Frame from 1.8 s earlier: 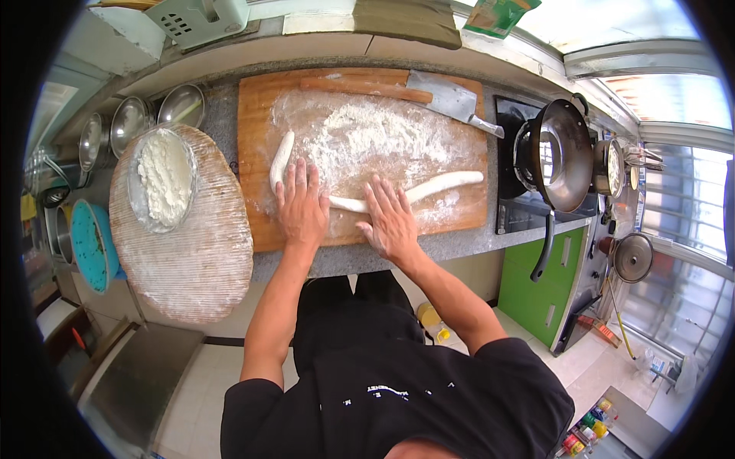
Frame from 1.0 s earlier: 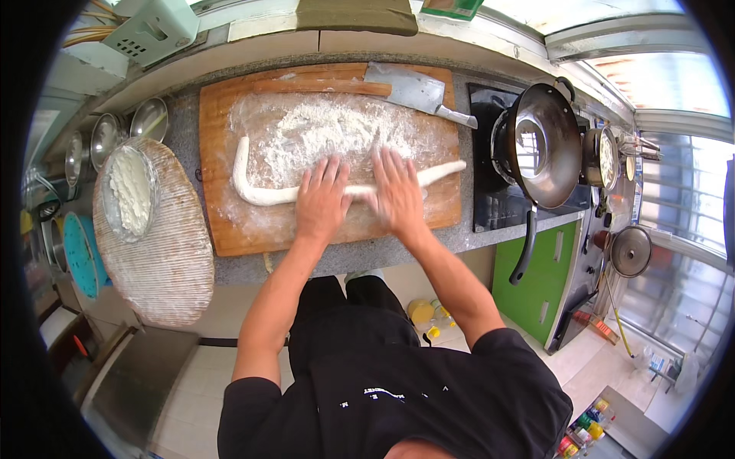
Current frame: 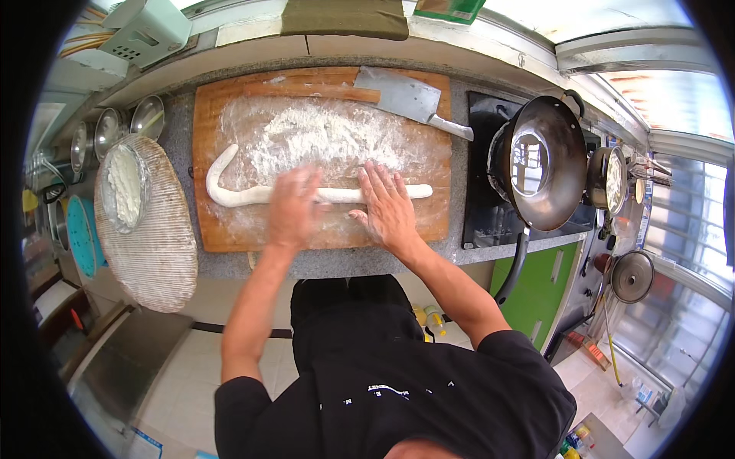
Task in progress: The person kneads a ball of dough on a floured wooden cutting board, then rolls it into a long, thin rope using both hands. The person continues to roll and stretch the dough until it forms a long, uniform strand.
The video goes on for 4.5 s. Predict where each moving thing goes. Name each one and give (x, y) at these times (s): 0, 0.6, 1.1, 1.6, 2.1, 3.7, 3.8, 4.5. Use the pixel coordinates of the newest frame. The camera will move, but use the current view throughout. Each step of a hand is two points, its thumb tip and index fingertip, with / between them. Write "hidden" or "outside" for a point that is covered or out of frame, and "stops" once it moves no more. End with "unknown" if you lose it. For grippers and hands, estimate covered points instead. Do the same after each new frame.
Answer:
long white dough rope: (327, 195) (296, 196) (301, 189) (319, 179) (308, 180) (280, 203) (281, 202) (304, 213)
left hand: (330, 198)/(323, 170) (363, 180)/(346, 147) (369, 175)/(348, 144) (405, 173)/(392, 137) (380, 178)/(370, 140) (334, 205)/(325, 174) (333, 204)/(325, 173) (374, 215)/(361, 181)
right hand: (348, 206)/(362, 163) (371, 175)/(395, 141) (388, 176)/(406, 144) (399, 155)/(415, 125) (393, 163)/(420, 129) (351, 242)/(357, 203) (350, 234)/(356, 196) (371, 219)/(382, 185)

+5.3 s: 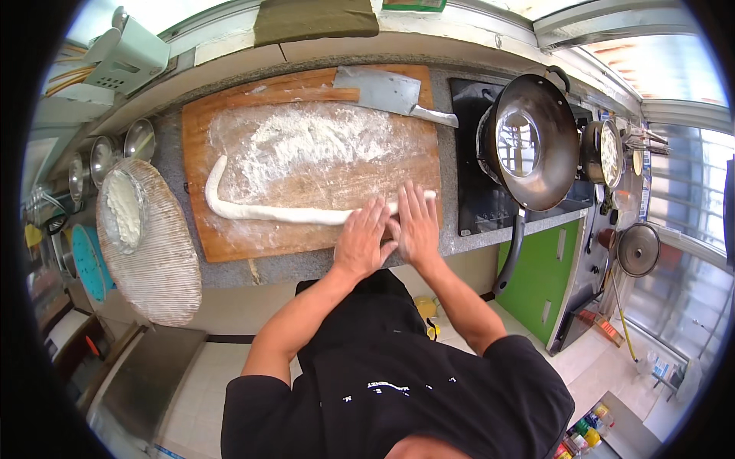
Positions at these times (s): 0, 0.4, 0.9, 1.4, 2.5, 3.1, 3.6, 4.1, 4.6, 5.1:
long white dough rope: (304, 216) (293, 191) (322, 202) (289, 206) (305, 201) (304, 199) (300, 202) (286, 205) (316, 198) (307, 217)
left hand: (397, 229)/(384, 194) (366, 155)/(349, 124) (323, 203)/(308, 173) (349, 185)/(325, 151) (368, 201)/(355, 171) (371, 185)/(351, 156) (360, 197)/(349, 165) (342, 198)/(329, 169) (279, 220)/(277, 198) (303, 217)/(290, 186)
right hand: (388, 209)/(403, 179) (386, 148)/(408, 119) (338, 200)/(352, 158) (336, 183)/(346, 148) (367, 204)/(378, 168) (361, 177)/(376, 134) (371, 158)/(387, 115) (377, 141)/(388, 101) (381, 186)/(370, 178) (298, 224)/(311, 177)

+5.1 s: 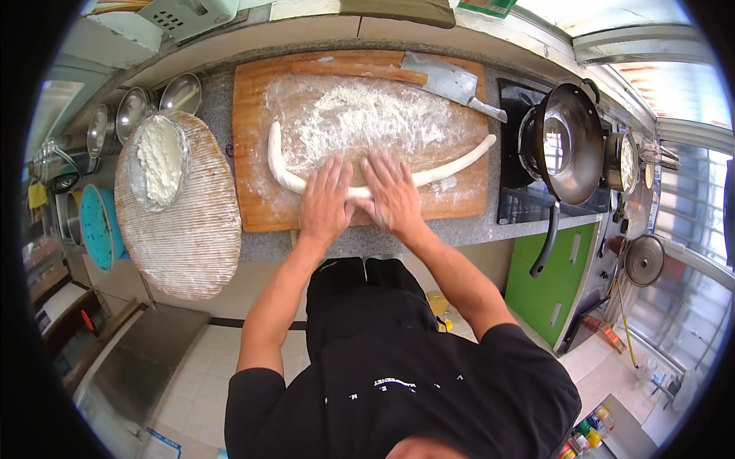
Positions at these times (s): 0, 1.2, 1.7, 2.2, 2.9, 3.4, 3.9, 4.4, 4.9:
long white dough rope: (358, 193) (390, 176) (388, 187) (368, 175) (356, 166) (366, 176) (355, 182) (349, 161) (331, 175)
left hand: (353, 193)/(343, 160) (387, 194)/(382, 157) (372, 193)/(382, 172) (426, 186)/(411, 153) (409, 172)/(401, 139) (422, 179)/(420, 156) (422, 180)/(410, 148) (425, 149)/(406, 122) (432, 125)/(424, 115)
right hand: (351, 198)/(366, 154) (389, 183)/(408, 146) (391, 196)/(404, 152) (410, 194)/(416, 161) (418, 146)/(432, 110) (427, 168)/(438, 134) (420, 163)/(435, 128) (443, 112)/(452, 88) (385, 167)/(390, 145)

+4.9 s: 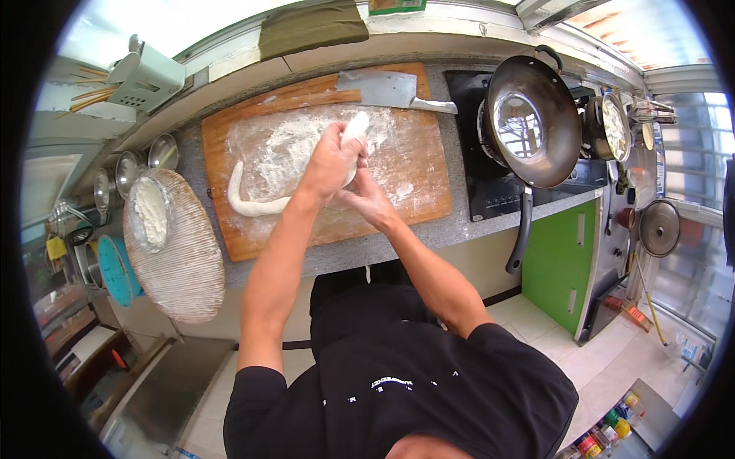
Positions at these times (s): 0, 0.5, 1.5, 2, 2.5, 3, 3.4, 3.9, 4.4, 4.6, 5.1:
long white dough rope: (287, 203) (309, 144) (355, 170) (334, 201) (352, 197) (348, 192) (353, 183) (306, 184) (308, 188) (312, 190) (326, 201)
left hand: (363, 139)/(359, 131) (200, 113)/(208, 117) (304, 202)/(288, 180) (313, 193)/(297, 172) (340, 203)/(323, 175) (287, 213)/(272, 195) (342, 196)/(338, 182) (359, 166)/(342, 139) (363, 188)/(355, 164) (360, 200)/(360, 186) (393, 190)/(380, 159)
right hand: (338, 187)/(343, 164) (321, 178)/(325, 170) (303, 199)/(305, 168) (333, 206)/(341, 168) (347, 198)/(358, 154) (381, 196)/(396, 158) (433, 157)/(424, 139) (362, 157)/(373, 125) (369, 168)/(378, 135) (373, 196)/(383, 164) (390, 177)/(397, 148)

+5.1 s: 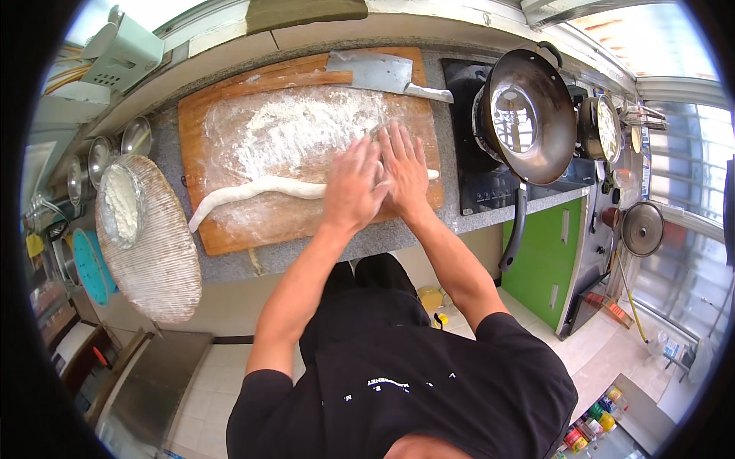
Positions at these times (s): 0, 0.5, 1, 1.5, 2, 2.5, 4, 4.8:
long white dough rope: (308, 190) (311, 168) (308, 167) (294, 172) (323, 150) (307, 171) (290, 208) (325, 145)
left hand: (381, 180)/(368, 146) (387, 149)/(368, 116) (376, 166)/(361, 128) (353, 157)/(334, 124) (314, 148)/(298, 118) (286, 184)/(274, 165) (280, 233)/(263, 207) (254, 185)/(239, 182)
right hand: (378, 167)/(386, 136) (376, 137)/(392, 105) (373, 146)/(391, 112) (374, 129)/(393, 97) (346, 137)/(362, 97) (349, 167)/(344, 149) (286, 227)/(289, 185) (278, 179)/(269, 152)

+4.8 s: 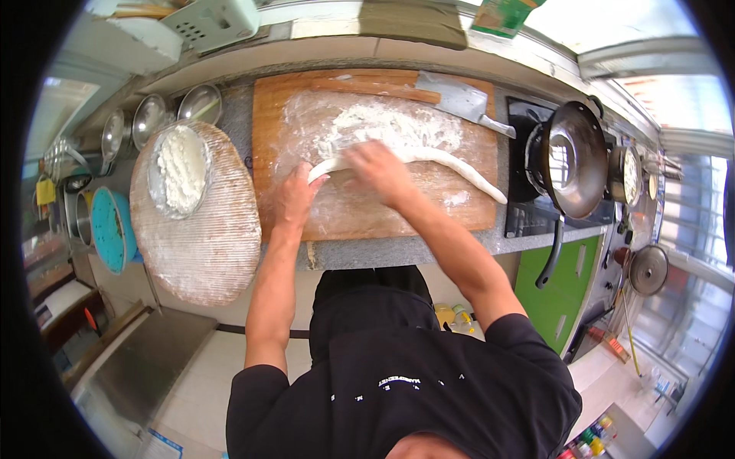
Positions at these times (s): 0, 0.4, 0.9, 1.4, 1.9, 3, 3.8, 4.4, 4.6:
long white dough rope: (402, 155) (386, 150) (384, 149) (382, 139) (383, 133) (384, 136) (395, 139) (417, 147) (425, 151)
left hand: (324, 179)/(309, 174) (283, 175)/(279, 166) (368, 159)/(370, 142) (318, 131)/(315, 125) (314, 116)/(307, 112) (434, 173)/(445, 155) (437, 167)/(452, 147) (465, 183)/(477, 161) (473, 188)/(482, 168)
right hand: (351, 178)/(346, 151) (399, 151)/(402, 147) (391, 153)/(395, 145) (422, 154)/(433, 150) (438, 158)/(450, 157) (464, 190)/(473, 185) (488, 231)/(501, 223) (569, 223)/(571, 224) (579, 208)/(583, 210)

